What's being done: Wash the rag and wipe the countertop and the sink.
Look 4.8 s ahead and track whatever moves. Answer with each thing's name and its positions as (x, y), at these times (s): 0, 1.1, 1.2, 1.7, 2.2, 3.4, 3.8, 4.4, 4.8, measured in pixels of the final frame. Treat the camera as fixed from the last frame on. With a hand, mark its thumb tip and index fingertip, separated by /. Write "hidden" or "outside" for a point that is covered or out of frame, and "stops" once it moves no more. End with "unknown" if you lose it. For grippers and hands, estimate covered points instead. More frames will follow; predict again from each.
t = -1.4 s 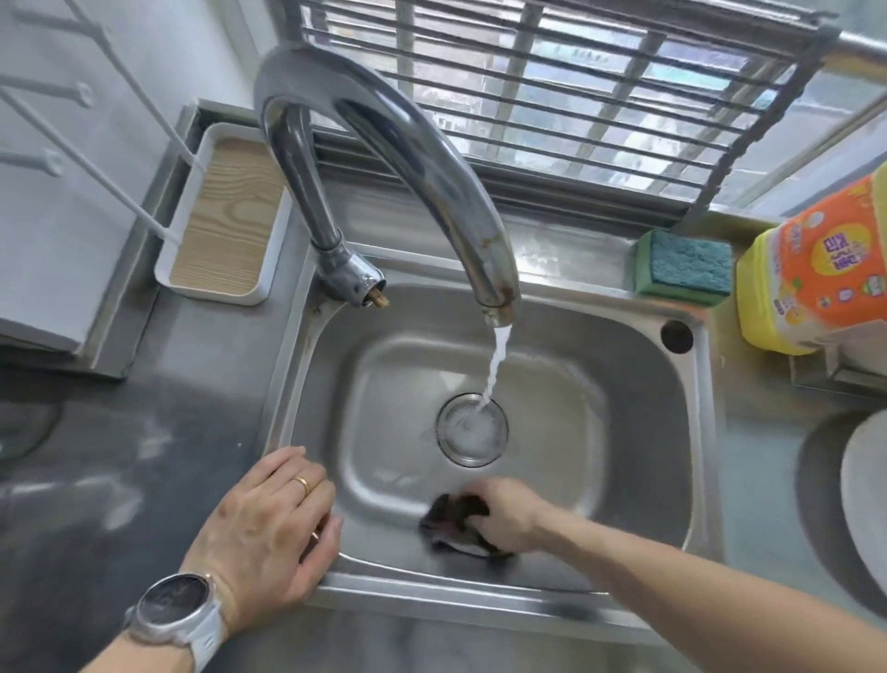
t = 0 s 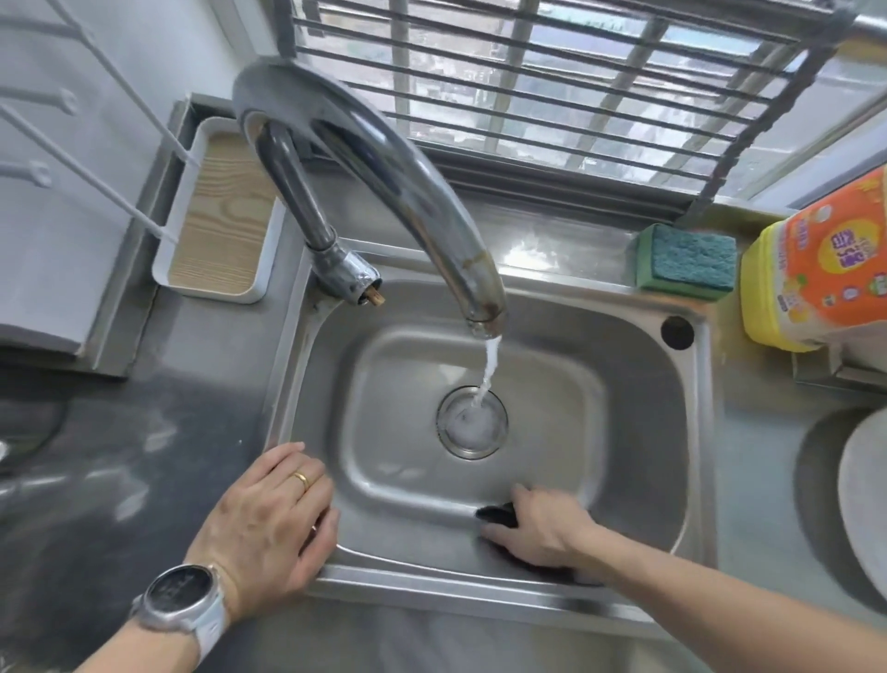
dark brown rag: (504, 522) (447, 364) (421, 372) (486, 488) (430, 359) (477, 401) (439, 403) hidden hidden
left hand: (330, 497)/(318, 501) (328, 499)/(317, 501) (328, 501)/(317, 501) (331, 500)/(319, 502) (330, 502)/(317, 504) (474, 378)/(475, 388) (430, 381)/(432, 361) (475, 373)/(488, 379) (452, 385)/(471, 403)
right hand: (484, 524)/(513, 505) (446, 359)/(428, 347) (430, 362)/(414, 350) (502, 500)/(504, 508) (450, 377)/(437, 358) (486, 357)/(466, 378) (440, 351)/(424, 363) (468, 368)/(458, 384) (453, 392)/(455, 405)

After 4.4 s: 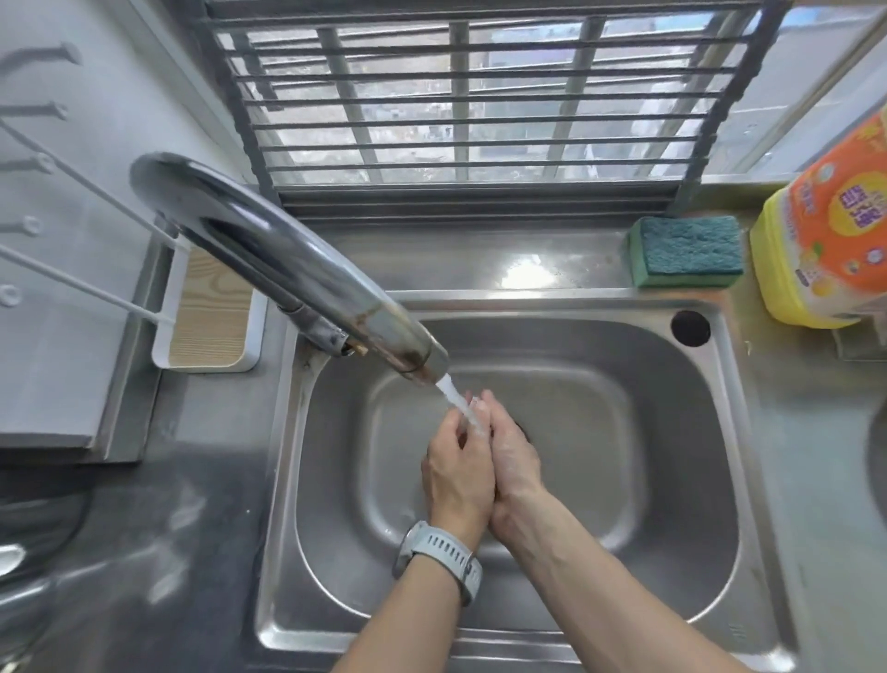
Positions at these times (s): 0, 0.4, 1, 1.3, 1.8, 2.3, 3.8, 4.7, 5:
dark brown rag: hidden hidden hidden (487, 445) (464, 473) (563, 519) (535, 488) (256, 245) (262, 269)
left hand: (479, 405)/(494, 408) (459, 419)/(481, 436) (457, 425)/(484, 427) (462, 408)/(480, 419) (452, 489)/(459, 479) (550, 568)/(564, 513) (314, 592)/(315, 619) outside (163, 474)/(148, 410)
right hand: (472, 400)/(462, 418) (462, 426)/(462, 441) (465, 419)/(458, 427) (483, 399)/(467, 418) (616, 486)/(604, 466) (697, 556)/(720, 547) (775, 500)/(803, 508) (365, 18)/(373, 3) (450, 186)/(445, 201)

